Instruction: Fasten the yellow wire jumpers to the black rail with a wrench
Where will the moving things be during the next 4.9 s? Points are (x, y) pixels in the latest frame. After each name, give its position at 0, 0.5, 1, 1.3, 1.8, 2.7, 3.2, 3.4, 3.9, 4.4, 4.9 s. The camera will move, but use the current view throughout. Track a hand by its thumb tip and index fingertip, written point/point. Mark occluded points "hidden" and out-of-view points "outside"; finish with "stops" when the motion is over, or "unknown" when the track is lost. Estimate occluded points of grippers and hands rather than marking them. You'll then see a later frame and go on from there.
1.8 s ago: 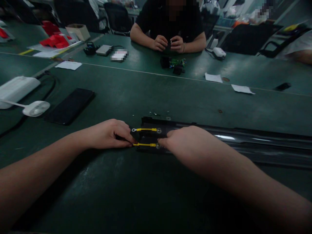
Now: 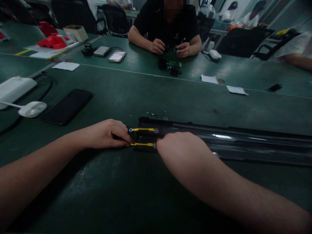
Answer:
silver combination wrench: hidden hidden (163, 134) (200, 136) (180, 134) (168, 142) (167, 137) (166, 138) (166, 140) (166, 143) (172, 141)
left hand: (128, 145)/(135, 146) (128, 144)/(135, 146) (128, 144)/(135, 146) (127, 144)/(135, 146) (127, 145)/(135, 146) (126, 145)/(134, 146) (127, 145)/(134, 145) (127, 146)/(134, 146) (129, 130)/(128, 130) (101, 103)/(102, 98) (113, 120)/(114, 125)
right hand: (168, 150)/(165, 155) (169, 151)/(166, 154) (165, 132)/(147, 133) (185, 142)/(174, 135) (164, 123)/(165, 140) (161, 143)/(157, 144) (159, 139)/(157, 140) (159, 139)/(157, 142) (159, 140)/(157, 142) (159, 146)/(156, 146) (162, 141)/(158, 145)

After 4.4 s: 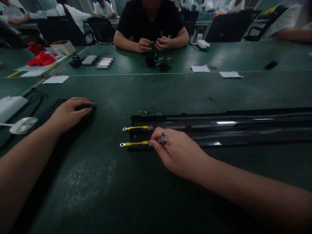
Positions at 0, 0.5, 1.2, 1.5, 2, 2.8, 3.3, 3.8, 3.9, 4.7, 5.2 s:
silver combination wrench: (160, 139) (165, 135) (166, 134) (170, 137) (172, 137) (167, 135) (164, 117) (164, 117) (166, 117) (166, 118) (167, 124)
left hand: (92, 109)/(94, 105) (104, 124)/(105, 129) (136, 159)/(150, 152) (135, 158)/(150, 152) (135, 153)/(150, 151) (133, 151)/(149, 151) (136, 134)/(149, 127) (140, 132)/(143, 132) (139, 133)/(145, 131) (136, 133)/(146, 131) (136, 138)/(145, 136)
right hand: (153, 142)/(151, 143) (155, 137)/(152, 142) (157, 138)/(154, 144) (159, 144)/(158, 145) (162, 141)/(157, 145) (158, 141)/(158, 143) (156, 123)/(157, 125) (158, 123)/(157, 125) (158, 122)/(157, 125) (158, 122)/(156, 124) (158, 129)/(155, 131)

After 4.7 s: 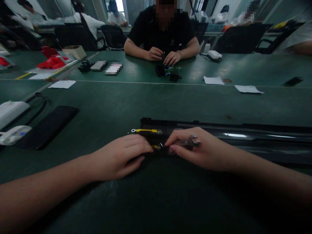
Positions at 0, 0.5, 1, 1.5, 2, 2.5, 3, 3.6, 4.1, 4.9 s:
silver combination wrench: (180, 143) (182, 153) (181, 149) (184, 153) (184, 152) (183, 153) stops
left hand: (142, 157)/(154, 155) (142, 164)/(153, 163) (143, 163)/(155, 161) (143, 157)/(148, 127) (144, 158)/(147, 130) (139, 145)/(145, 128) (138, 135)/(143, 129) (139, 139)/(142, 139) stops
right hand: (171, 147)/(168, 150) (171, 158)/(167, 160) (169, 155)/(167, 159) (172, 157)/(166, 160) (172, 158)/(166, 160) (171, 158)/(166, 161) (172, 157)/(166, 160) (168, 161)/(165, 160) (171, 157)/(167, 160) (172, 157)/(168, 161)

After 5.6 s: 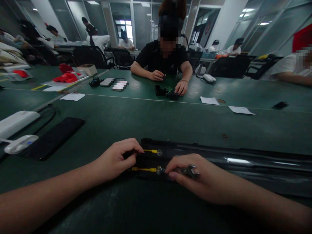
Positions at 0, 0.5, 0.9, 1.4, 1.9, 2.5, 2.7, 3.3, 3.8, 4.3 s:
silver combination wrench: (180, 171) (180, 169) (180, 168) (182, 169) (183, 168) (184, 170) (184, 169) (183, 164) (180, 165) (184, 166)
left hand: (136, 154)/(142, 156) (139, 155)/(143, 156) (140, 153)/(141, 155) (140, 160)/(146, 155) (134, 162)/(152, 172) (135, 160)/(151, 171) (134, 161)/(150, 172) (137, 162)/(151, 172) stops
right hand: (171, 175)/(166, 178) (170, 175)/(165, 175) (171, 174)/(166, 175) (170, 175)/(170, 176) (172, 174)/(173, 176) (172, 175)/(171, 178) (172, 173)/(173, 179) (171, 167)/(169, 173) (171, 170)/(166, 173) (172, 169)/(169, 176)

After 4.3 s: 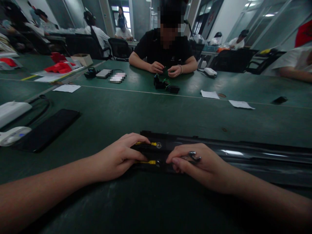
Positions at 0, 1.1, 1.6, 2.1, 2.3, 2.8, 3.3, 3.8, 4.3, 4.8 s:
left hand: (136, 155)/(149, 164) (136, 155)/(151, 163) (138, 157)/(143, 163) stops
right hand: (172, 161)/(169, 167) (174, 156)/(170, 163) (174, 157)/(171, 164) (174, 157)/(172, 163) (171, 162)/(173, 165) (172, 174)/(173, 166) (171, 173)/(172, 168) (173, 168)/(171, 168) (174, 163)/(172, 167) (174, 164)/(171, 167)

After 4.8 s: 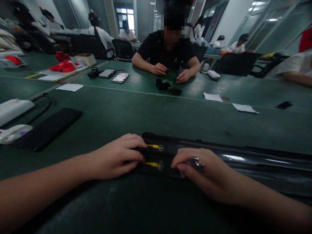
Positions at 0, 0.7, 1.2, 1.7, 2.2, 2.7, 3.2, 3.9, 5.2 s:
silver combination wrench: (189, 162) (188, 162) (186, 166) (186, 165) (187, 166) (185, 169) (189, 161) (194, 172) (197, 173)
right hand: (177, 169)/(174, 172) (177, 167)/(173, 173) (177, 171)/(173, 175) (176, 171)/(173, 176) (175, 171)/(173, 175) (173, 177)/(171, 177) (178, 166)/(179, 163) (195, 178)/(186, 176) (194, 179)/(193, 180)

